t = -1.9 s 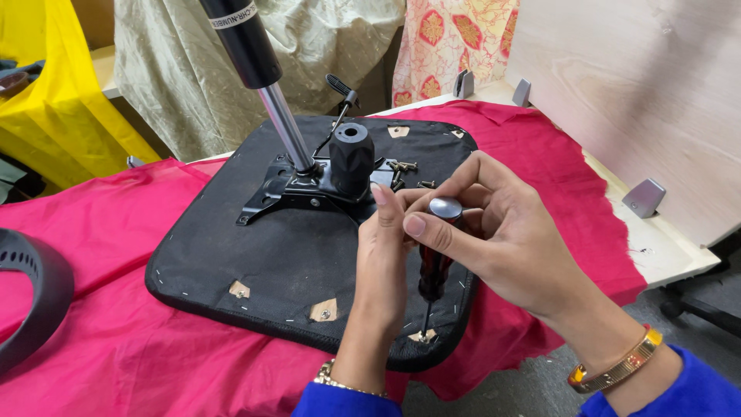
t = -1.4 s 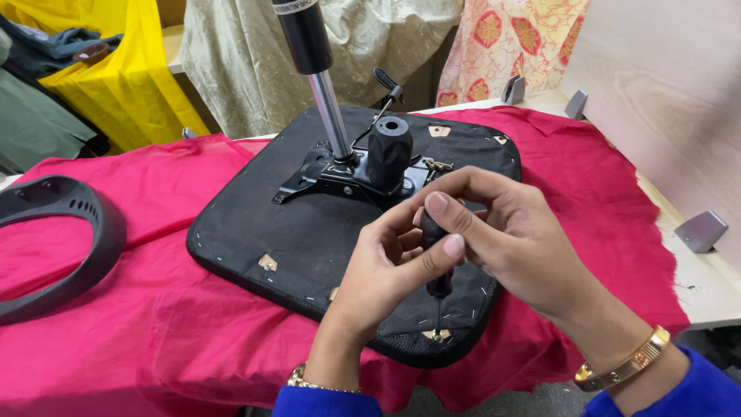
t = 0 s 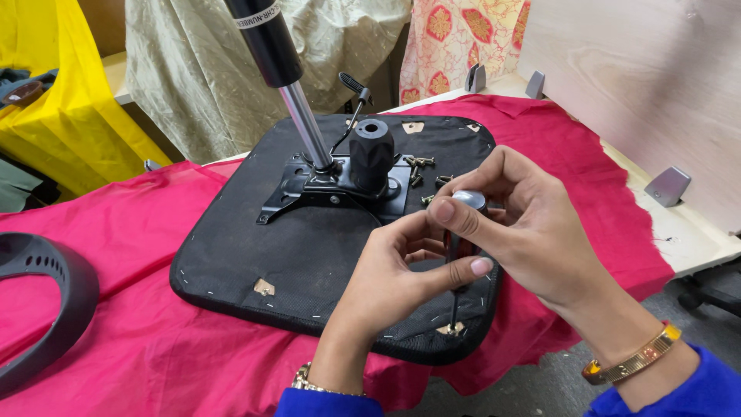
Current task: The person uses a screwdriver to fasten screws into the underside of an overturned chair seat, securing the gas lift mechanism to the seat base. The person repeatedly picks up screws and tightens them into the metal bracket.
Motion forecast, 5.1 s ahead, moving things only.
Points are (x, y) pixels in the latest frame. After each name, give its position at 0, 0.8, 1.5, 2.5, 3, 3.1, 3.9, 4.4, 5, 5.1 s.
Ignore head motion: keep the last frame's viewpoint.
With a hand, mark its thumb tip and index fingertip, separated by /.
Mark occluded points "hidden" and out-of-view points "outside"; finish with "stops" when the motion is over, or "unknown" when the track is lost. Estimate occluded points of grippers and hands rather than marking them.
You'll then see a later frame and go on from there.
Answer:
red and black screwdriver: (462, 248) (468, 246) (460, 259) (469, 269) (474, 273) (473, 269) (474, 257) (478, 251) (477, 248) (474, 244)
left hand: (479, 271)/(464, 235) (476, 256)/(461, 232) (475, 274)/(454, 253) (494, 290)/(476, 243) (492, 295)/(480, 264) (492, 291)/(476, 257) (482, 289)/(466, 221) (483, 280)/(456, 214) (497, 283)/(468, 217) (490, 275)/(466, 235)
right hand: (448, 203)/(462, 196) (471, 201)/(450, 184) (467, 203)/(435, 202) (462, 239)/(459, 224) (464, 242)/(457, 225) (468, 230)/(453, 215) (488, 203)/(437, 209) (478, 202)/(445, 196) (468, 198)/(441, 199) (488, 185)/(442, 198)

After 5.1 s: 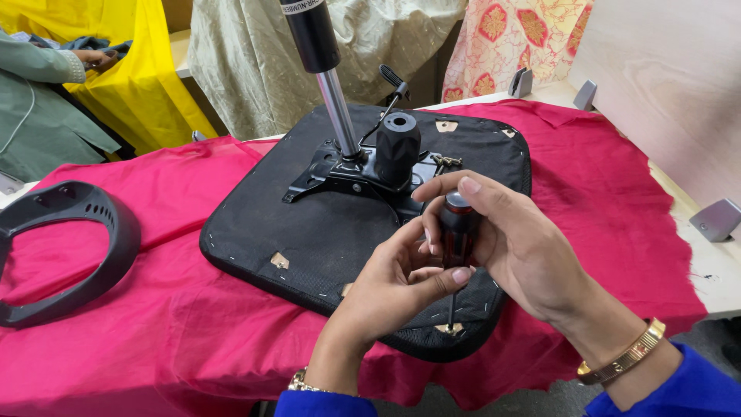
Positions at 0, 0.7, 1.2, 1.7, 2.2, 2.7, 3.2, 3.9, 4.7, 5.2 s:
red and black screwdriver: (456, 246) (444, 247) (446, 247) (448, 255) (427, 258) (426, 260) (423, 257) (428, 254) (423, 245) (414, 243)
left hand: (469, 279)/(457, 237) (444, 279)/(439, 232) (448, 282)/(438, 242) (456, 289)/(441, 214) (444, 291)/(439, 236) (436, 289)/(425, 252) (428, 282)/(429, 223) (428, 255)/(420, 199) (380, 196)/(391, 196) (394, 234)/(396, 232)
right hand: (470, 188)/(428, 197) (452, 190)/(415, 204) (448, 195)/(412, 206) (424, 213)/(425, 206) (418, 217)/(405, 213) (430, 202)/(394, 213) (434, 206)/(401, 209) (446, 205)/(415, 198) (427, 196)/(412, 181) (375, 210)/(385, 190)

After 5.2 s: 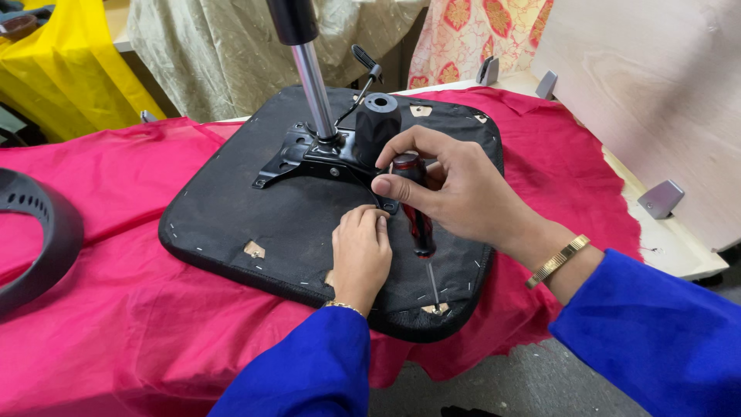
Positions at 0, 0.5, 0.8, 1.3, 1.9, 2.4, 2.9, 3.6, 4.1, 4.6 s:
red and black screwdriver: (419, 224) (424, 227) (433, 229) (444, 234) (445, 235) (446, 240) (445, 239) (447, 241) (441, 242) (440, 240)
right hand: (379, 190)/(387, 169) (404, 185)/(401, 170) (411, 181)/(394, 172) (415, 198)/(418, 179) (428, 177)/(408, 178) (422, 213)/(426, 192) (425, 211)/(422, 189) (424, 209)/(419, 194) (421, 210)/(418, 188) (428, 190)/(408, 195)

